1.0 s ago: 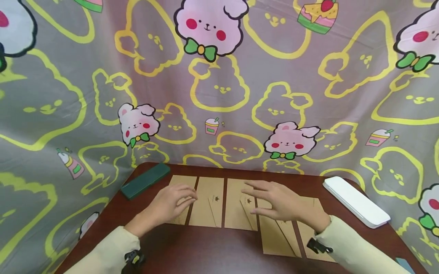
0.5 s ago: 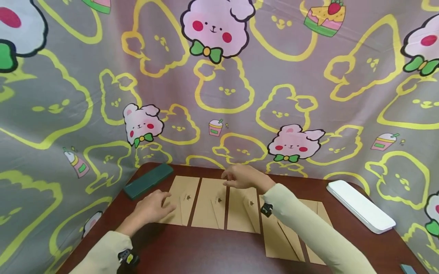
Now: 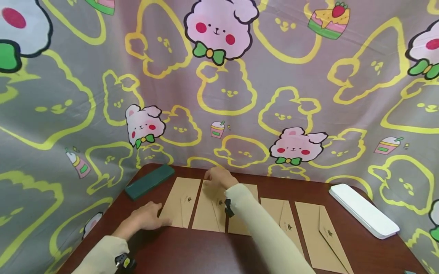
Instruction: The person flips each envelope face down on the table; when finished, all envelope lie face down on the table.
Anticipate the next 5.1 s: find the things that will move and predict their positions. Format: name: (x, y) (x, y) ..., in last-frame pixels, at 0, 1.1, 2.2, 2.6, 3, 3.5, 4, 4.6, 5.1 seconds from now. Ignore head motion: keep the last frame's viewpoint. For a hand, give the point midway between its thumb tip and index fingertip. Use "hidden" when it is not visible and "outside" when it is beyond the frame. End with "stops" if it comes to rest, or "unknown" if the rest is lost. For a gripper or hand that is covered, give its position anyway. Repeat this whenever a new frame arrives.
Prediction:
brown paper envelope: (181, 202) (181, 202) (183, 199) (183, 197) (186, 192) (183, 192) stops
left hand: (164, 213) (167, 219) (168, 217) (171, 217) (178, 215) (180, 221) (178, 201) stops
right hand: (203, 182) (193, 186) (196, 178) (196, 175) (194, 170) (187, 170) stops

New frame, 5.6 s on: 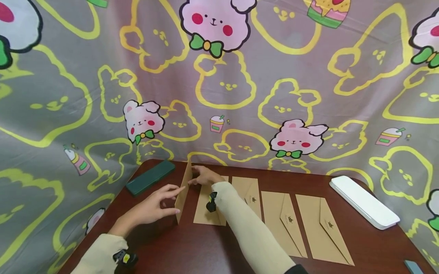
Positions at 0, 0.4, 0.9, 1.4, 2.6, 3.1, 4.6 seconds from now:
left hand: (182, 200) (182, 198) (178, 192) (170, 194) (164, 209) (163, 209) (205, 214)
right hand: (188, 175) (189, 171) (193, 166) (198, 167) (197, 184) (197, 183) (227, 176)

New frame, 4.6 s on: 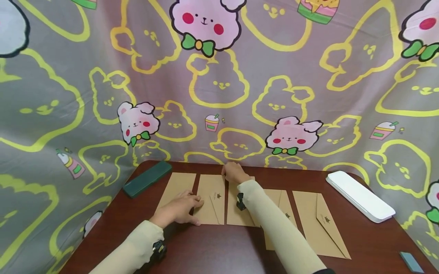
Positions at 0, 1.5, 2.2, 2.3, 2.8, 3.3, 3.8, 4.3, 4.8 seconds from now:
brown paper envelope: (210, 199) (214, 192) (212, 193) (212, 193) (211, 192) (211, 191) (210, 187) (211, 190) (211, 193)
left hand: (202, 214) (213, 208) (213, 199) (216, 201) (215, 203) (214, 204) (207, 197) (201, 203) (200, 207)
right hand: (224, 175) (214, 163) (213, 164) (213, 162) (215, 171) (214, 176) (218, 170) (223, 170) (220, 175)

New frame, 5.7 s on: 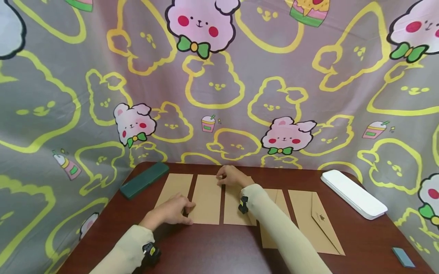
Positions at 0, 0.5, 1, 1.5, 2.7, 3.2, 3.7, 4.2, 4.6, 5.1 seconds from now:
brown paper envelope: (239, 201) (239, 201) (239, 201) (241, 199) (244, 195) (245, 193) (241, 192) stops
left hand: (193, 216) (223, 215) (233, 221) (233, 222) (239, 217) (244, 209) (245, 210) (241, 208) (242, 200) (248, 201)
right hand: (217, 180) (250, 178) (247, 178) (252, 175) (247, 172) (245, 167) (238, 165) stops

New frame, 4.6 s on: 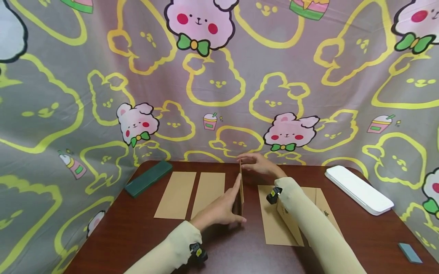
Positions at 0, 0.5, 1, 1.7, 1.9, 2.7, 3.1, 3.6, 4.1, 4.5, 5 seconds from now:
left hand: (244, 197) (251, 199) (251, 200) (250, 199) (249, 200) (240, 194) (238, 196) (237, 202) (237, 209) (234, 213) (233, 216)
right hand: (239, 163) (239, 164) (241, 162) (239, 175) (239, 175) (247, 167) (249, 167) (251, 166) (251, 174) (248, 178) (247, 179)

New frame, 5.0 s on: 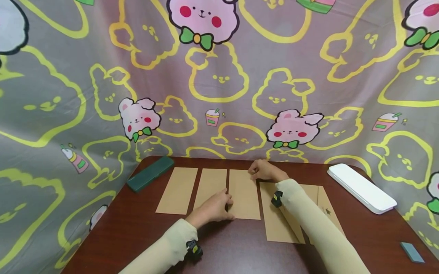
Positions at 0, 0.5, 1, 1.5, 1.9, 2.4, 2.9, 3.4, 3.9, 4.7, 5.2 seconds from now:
brown paper envelope: (280, 212) (280, 212) (280, 212) (280, 211) (281, 211) (281, 210) (282, 206) (280, 201) stops
left hand: (234, 213) (250, 215) (274, 231) (273, 234) (271, 236) (271, 236) (274, 232) (277, 223) (279, 220) (282, 208) (291, 215)
right hand: (249, 176) (271, 178) (286, 188) (285, 184) (289, 184) (288, 184) (286, 177) (279, 171) (273, 169) stops

